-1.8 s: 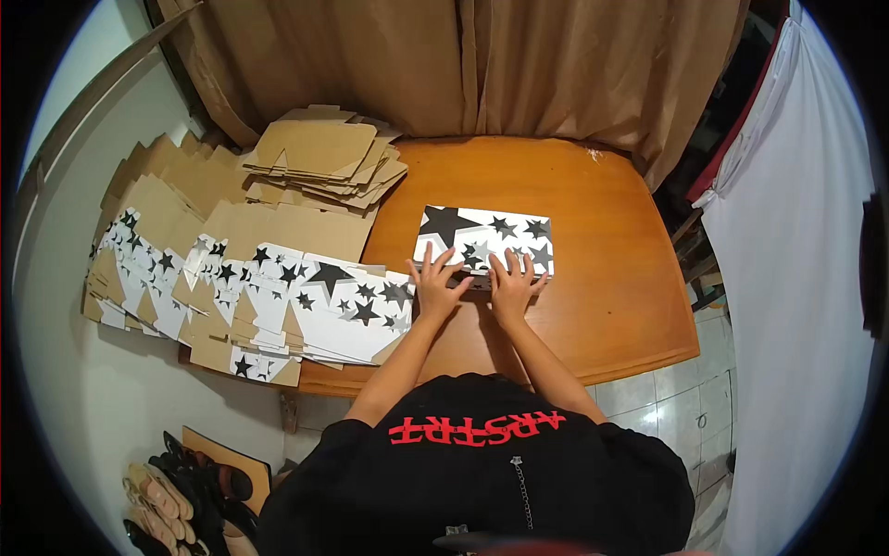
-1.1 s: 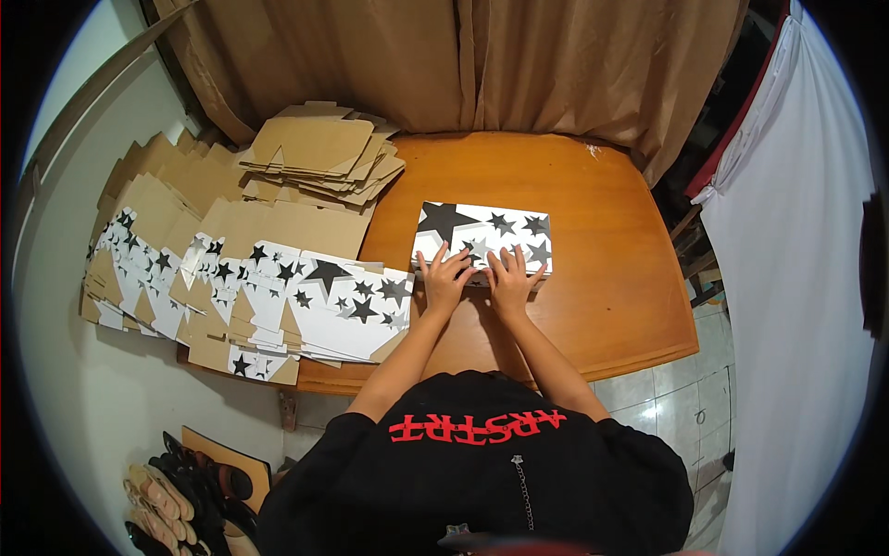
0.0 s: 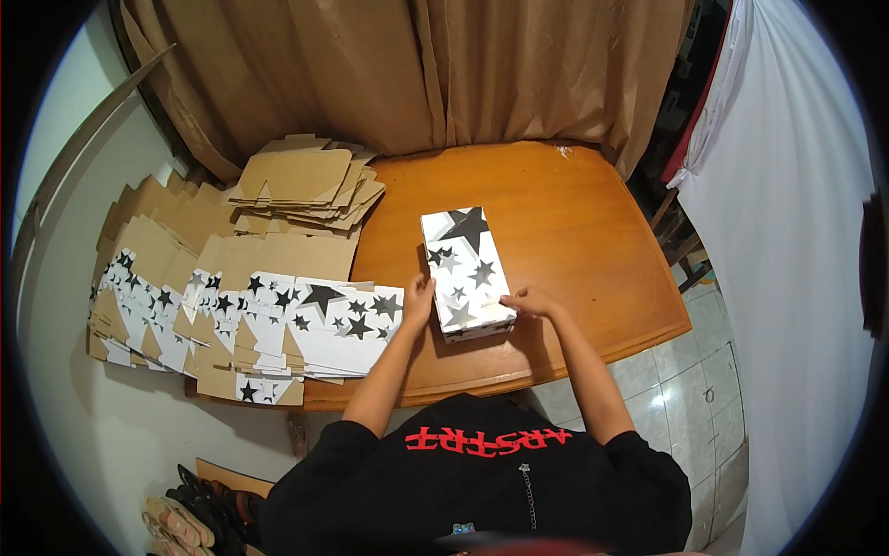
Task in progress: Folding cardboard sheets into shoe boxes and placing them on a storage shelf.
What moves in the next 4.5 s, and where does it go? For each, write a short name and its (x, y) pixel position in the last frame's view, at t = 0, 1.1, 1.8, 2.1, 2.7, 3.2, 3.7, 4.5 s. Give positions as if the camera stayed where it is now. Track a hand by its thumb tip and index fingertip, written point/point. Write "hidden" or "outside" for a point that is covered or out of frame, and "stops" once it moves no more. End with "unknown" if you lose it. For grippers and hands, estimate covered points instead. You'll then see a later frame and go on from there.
white star-patterned shoe box: (467, 272) (440, 377) hidden hidden hidden hidden hidden hidden
left hand: (433, 281)/(424, 278) (465, 457)/(418, 429) unknown
right hand: (500, 302)/(517, 310) (505, 429)/(496, 378) unknown

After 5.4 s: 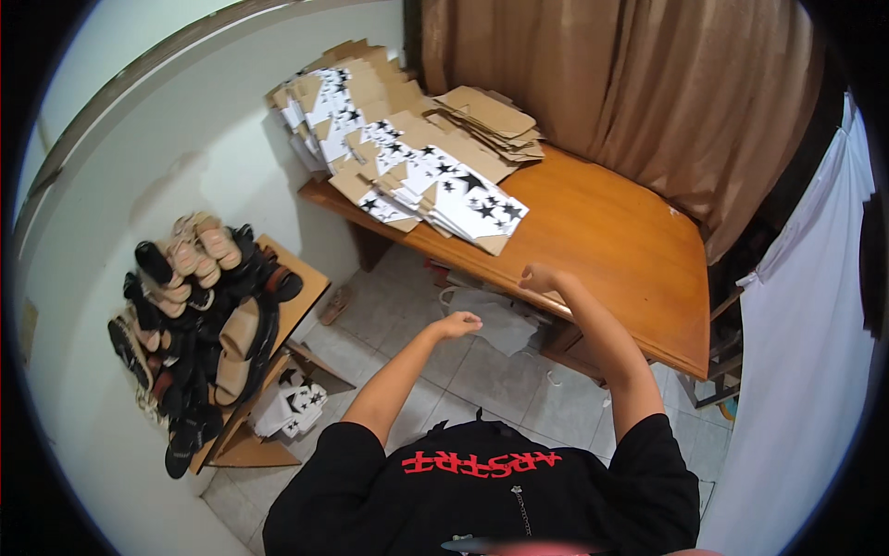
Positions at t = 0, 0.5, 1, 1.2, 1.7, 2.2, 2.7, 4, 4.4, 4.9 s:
white star-patterned cardboard shoe box sheet: (460, 192) (460, 192) (462, 193) (465, 189) (509, 177) (569, 109) (584, 171) (596, 203) (590, 209) (589, 222)
left hand: (482, 328)/(477, 325) (507, 260)/(502, 251) (488, 270)/(488, 237) (490, 272)/(490, 234) (483, 214)/(501, 195) (555, 147)/(558, 147) (559, 180)/(561, 179) (531, 201)/(532, 206) (519, 206)/(515, 203) (528, 236)/(528, 243)
right hand: (514, 289)/(521, 281) (507, 269)/(504, 264) (498, 240)/(506, 242) (505, 237)/(515, 240) (565, 203)/(564, 204) (569, 209)/(580, 198) (579, 242)/(585, 230) (646, 260)/(662, 258) (643, 264)/(653, 266) (626, 267)/(616, 277)

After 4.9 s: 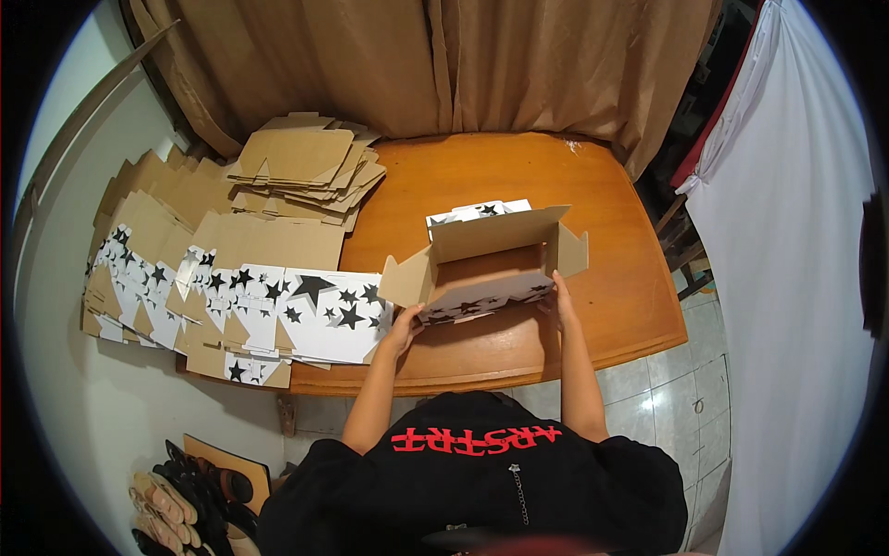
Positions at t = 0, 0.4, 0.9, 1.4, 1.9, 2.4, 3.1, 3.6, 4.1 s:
left hand: (419, 305)/(423, 300) (418, 290)/(430, 291) (417, 296)/(407, 288) (416, 289)/(411, 275) (419, 285)/(404, 293) (431, 320)/(415, 282) (428, 285)/(426, 264) (413, 283)/(412, 257) (462, 318)/(441, 270)
right hand: (555, 272)/(545, 278) (559, 277)/(542, 283) (553, 284)/(556, 289) (560, 284)/(567, 263) (558, 279)/(566, 290) (536, 288)/(557, 285) (550, 254)/(559, 226) (546, 290)/(540, 252) (575, 276)/(592, 265)

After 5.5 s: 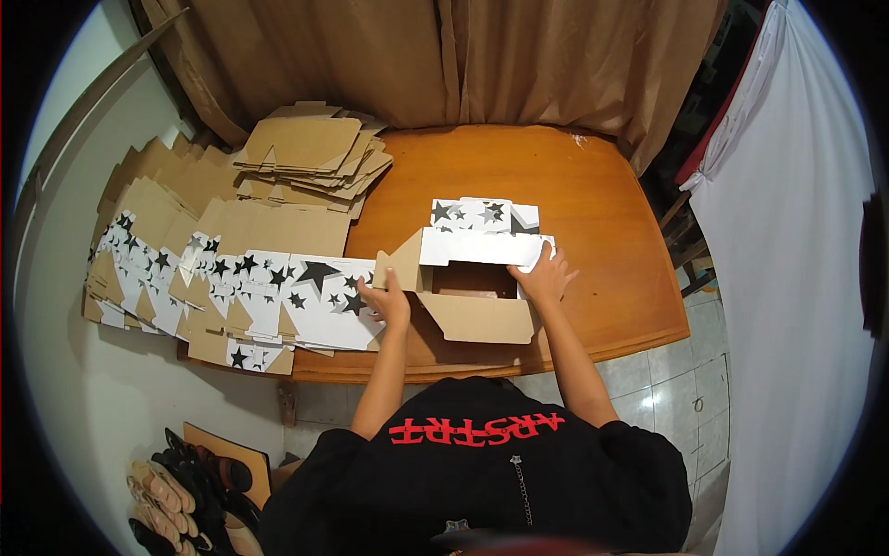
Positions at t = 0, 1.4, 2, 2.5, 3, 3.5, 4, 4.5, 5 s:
white star-patterned cardboard shoe box sheet: (479, 270) (484, 266) (486, 264) (484, 263) (489, 261) (495, 215) (507, 244) stops
left hand: (388, 270)/(369, 271) (451, 317)/(443, 298) (451, 269)/(436, 245) (451, 300)/(421, 256) (446, 297)/(426, 258) (470, 267)/(468, 229) (496, 287)/(488, 259) (511, 283)/(498, 265) (476, 281)/(465, 268)
right hand: (516, 268)/(551, 244) (532, 249)/(550, 242) (517, 271)/(546, 247) (496, 275)/(514, 236) (449, 242)/(478, 230) (541, 215)/(544, 210) (569, 255)/(559, 251) (582, 218)/(580, 209) (548, 273)/(556, 259)

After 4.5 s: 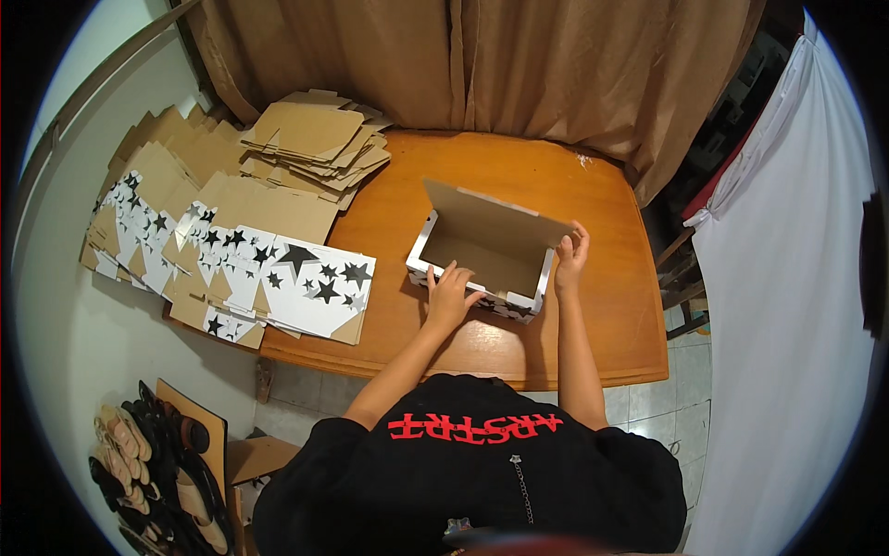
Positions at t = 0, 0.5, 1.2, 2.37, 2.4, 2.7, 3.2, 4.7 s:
left hand: (481, 295)/(471, 275) (447, 288)/(437, 273) (463, 297)/(456, 272) (458, 294)/(467, 284) (460, 293)/(466, 284) (469, 283)/(467, 280) (468, 281)/(468, 278) (470, 277)/(470, 272)
right hand: (562, 237)/(563, 228) (520, 289)/(530, 276) (510, 278)/(523, 264) (484, 290)/(495, 269) (482, 291)/(493, 269) (481, 285)/(488, 269) (482, 279)/(488, 268) (482, 274)/(486, 267)

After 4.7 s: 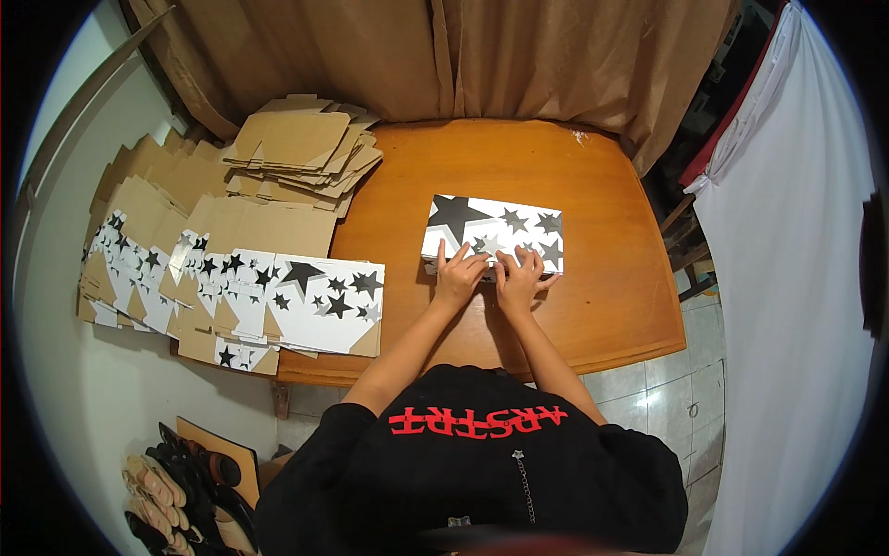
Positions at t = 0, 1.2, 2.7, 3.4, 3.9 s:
white star-patterned cardboard shoe box sheet: (493, 236) (444, 267) hidden hidden hidden
left hand: (485, 269)/(484, 264) (447, 318)/(418, 296) unknown
right hand: (497, 265)/(500, 257) (488, 309)/(484, 286) unknown

